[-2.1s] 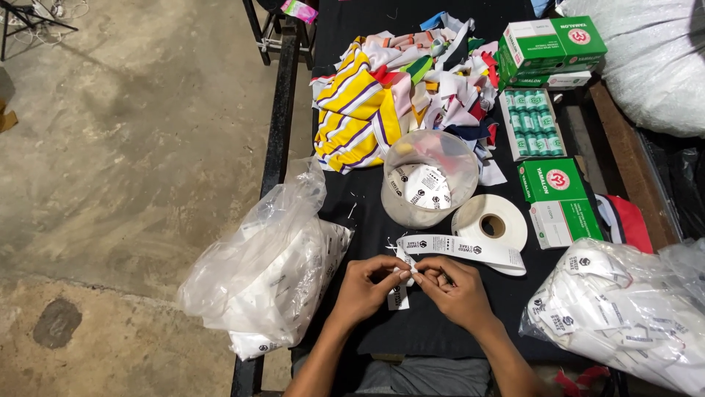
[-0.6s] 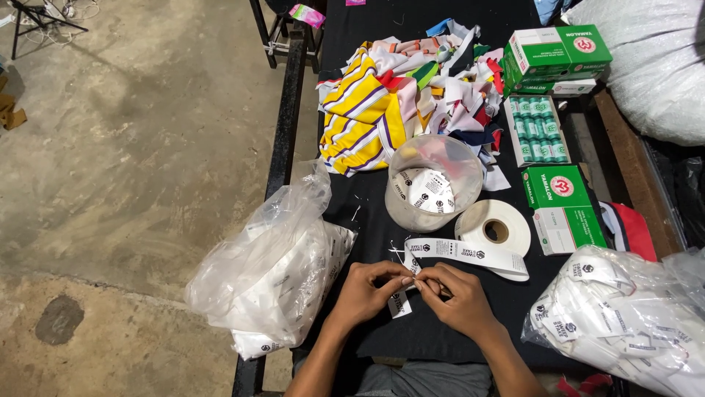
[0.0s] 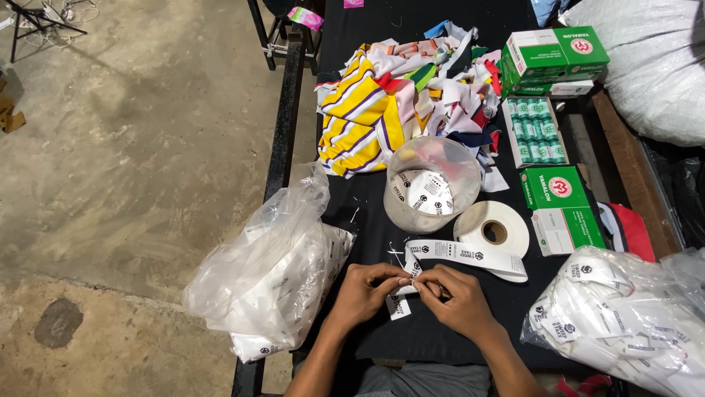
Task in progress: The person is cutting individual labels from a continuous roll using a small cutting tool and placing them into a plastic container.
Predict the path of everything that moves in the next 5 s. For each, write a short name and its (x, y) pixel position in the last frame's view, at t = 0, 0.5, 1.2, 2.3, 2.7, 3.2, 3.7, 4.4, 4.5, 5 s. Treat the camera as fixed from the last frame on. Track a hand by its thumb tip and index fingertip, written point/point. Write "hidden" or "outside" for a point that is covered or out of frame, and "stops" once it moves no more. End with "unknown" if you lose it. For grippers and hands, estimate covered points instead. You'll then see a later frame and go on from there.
right hand: (417, 286)/(415, 284) (417, 286)/(417, 284) (415, 287)/(416, 285) (418, 285)/(417, 283) (430, 288)/(429, 275) (426, 290)/(419, 289) (425, 290)/(415, 281) stops

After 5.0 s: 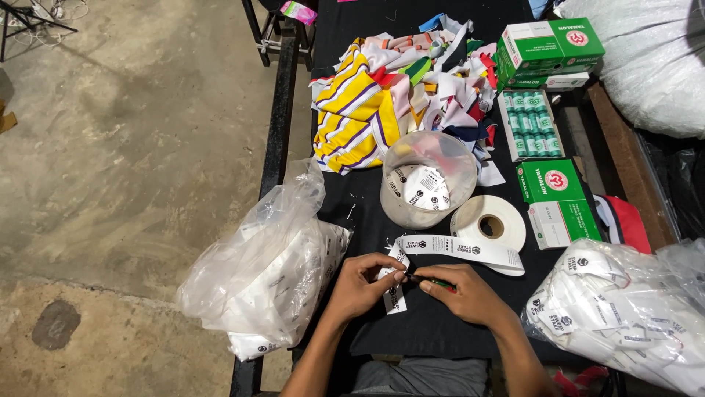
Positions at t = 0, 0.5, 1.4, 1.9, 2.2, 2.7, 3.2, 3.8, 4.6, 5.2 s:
left hand: (404, 275)/(405, 268) (404, 271)/(406, 269) (399, 266)/(406, 263) (413, 280)/(414, 263) (407, 278)/(414, 261) (411, 282)/(417, 265) (411, 283)/(417, 265) (414, 284)/(418, 267) stops
right hand: (428, 281)/(412, 270) (422, 284)/(415, 269) (425, 278)/(419, 270) (425, 279)/(415, 278) (424, 278)/(415, 280) (421, 278)/(416, 286) stops

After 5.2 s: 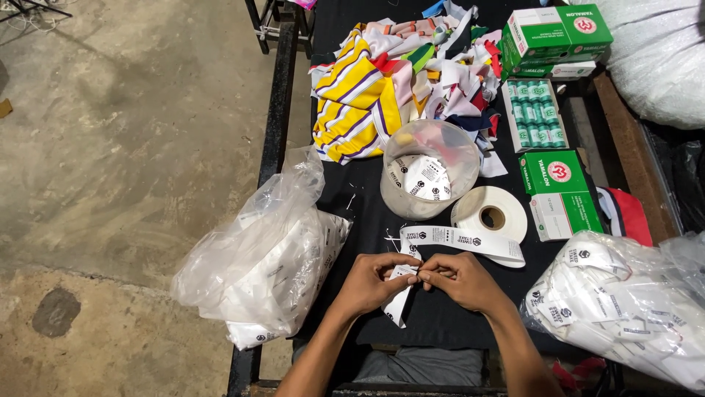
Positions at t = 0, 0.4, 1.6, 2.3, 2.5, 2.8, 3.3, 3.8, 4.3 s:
right hand: (420, 273)/(417, 280) (421, 275)/(419, 277) (421, 279)/(428, 272) (421, 282)/(429, 271) (420, 282)/(428, 271) (421, 280)/(428, 271) (422, 280)/(434, 275) stops

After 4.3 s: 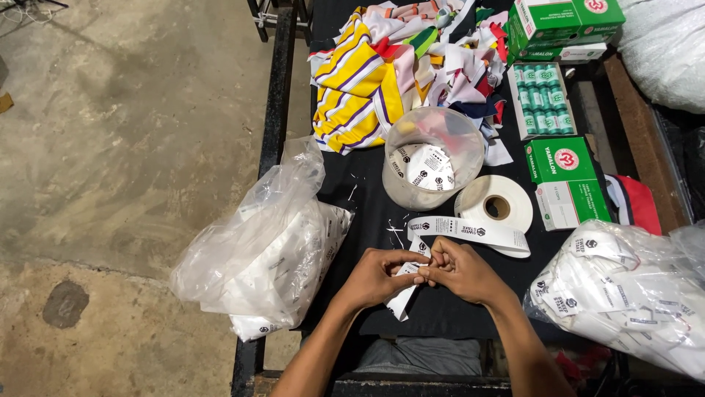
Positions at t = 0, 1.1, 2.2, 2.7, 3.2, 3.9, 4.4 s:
single white printed label: hidden hidden hidden hidden hidden (399, 275) (408, 242)
small green thread snips: hidden hidden hidden hidden hidden (429, 267) (444, 255)
left hand: (420, 280)/(426, 261) (421, 281)/(427, 261) (420, 282)/(429, 262) (421, 281)/(432, 262) (416, 279)/(427, 256) (408, 245)/(405, 228) (371, 223)/(375, 214)
right hand: (422, 271)/(440, 267) (421, 271)/(437, 267) (420, 272)/(435, 265) (419, 272)/(434, 265) (420, 275)/(436, 266) (401, 284)/(409, 270) (422, 257)/(418, 262)

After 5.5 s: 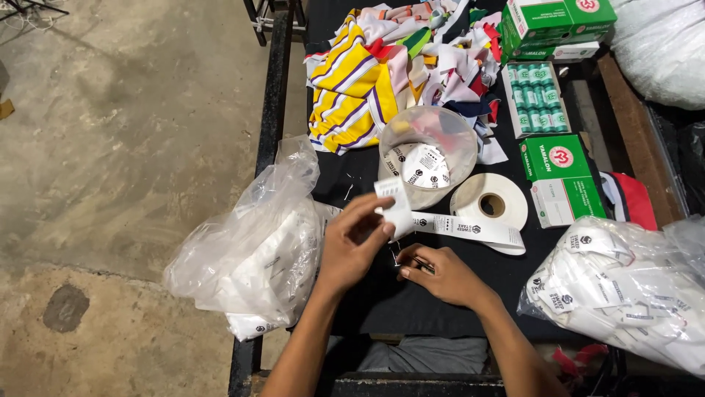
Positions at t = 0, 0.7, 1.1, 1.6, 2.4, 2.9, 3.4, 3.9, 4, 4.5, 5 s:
white printed label strip on roll: (452, 226) (452, 226) (452, 226) (452, 226) (452, 226) (452, 226) (439, 220) (432, 219) (428, 219) (428, 228) (421, 243)
small green thread snips: (422, 266) (419, 263) (417, 262) (418, 262) (416, 264) (417, 264) (422, 265) (441, 247) (440, 244) (456, 241) (449, 247)
left hand: (394, 225)/(389, 199) (428, 153)/(433, 139) (418, 150)/(422, 142) (421, 145)/(429, 144) (428, 156)/(434, 145) (434, 144)/(441, 140) (391, 210)/(398, 207) (384, 229)/(384, 212) (384, 229)/(384, 221) (416, 256)/(409, 224) (410, 247)/(405, 218)
right hand: (396, 266)/(402, 270) (396, 269)/(392, 261) (397, 270)/(392, 263) (396, 269)/(391, 262) (397, 267)/(390, 260) (399, 269)/(392, 263) (402, 266)/(402, 269) (423, 242)/(421, 224) (421, 241)/(422, 215) (440, 233)/(432, 219) (434, 238)/(422, 224)

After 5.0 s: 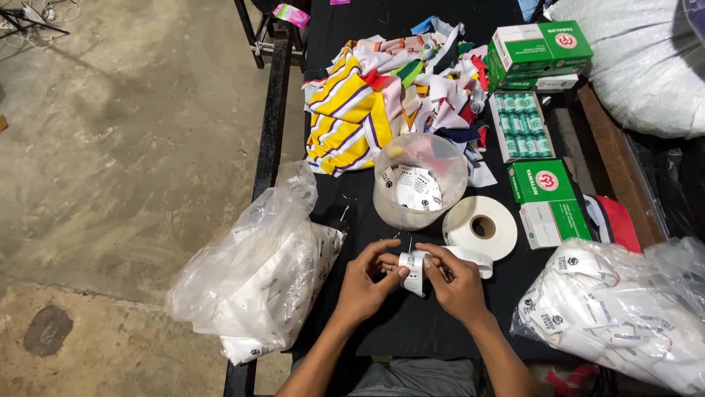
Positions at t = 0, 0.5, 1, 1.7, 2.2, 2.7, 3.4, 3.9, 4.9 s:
white printed label strip on roll: (416, 266) (423, 254) (423, 249) (424, 249) (424, 248) (419, 249) (424, 251) (427, 250) (414, 254)
left hand: (406, 270)/(401, 242) (406, 269)/(407, 255) (406, 267)/(408, 255) (404, 264)/(408, 258) (402, 266)/(405, 262) (400, 263)/(402, 257) (403, 267)/(405, 264) (397, 265)/(400, 260) (397, 266)/(398, 262)
right hand: (429, 261)/(417, 247) (417, 269)/(413, 257) (412, 263)/(406, 252) (408, 267)/(406, 260) (413, 268)/(410, 265) (416, 269)/(415, 254) (417, 272)/(414, 267) (414, 274)/(410, 270) (417, 279)/(420, 272)

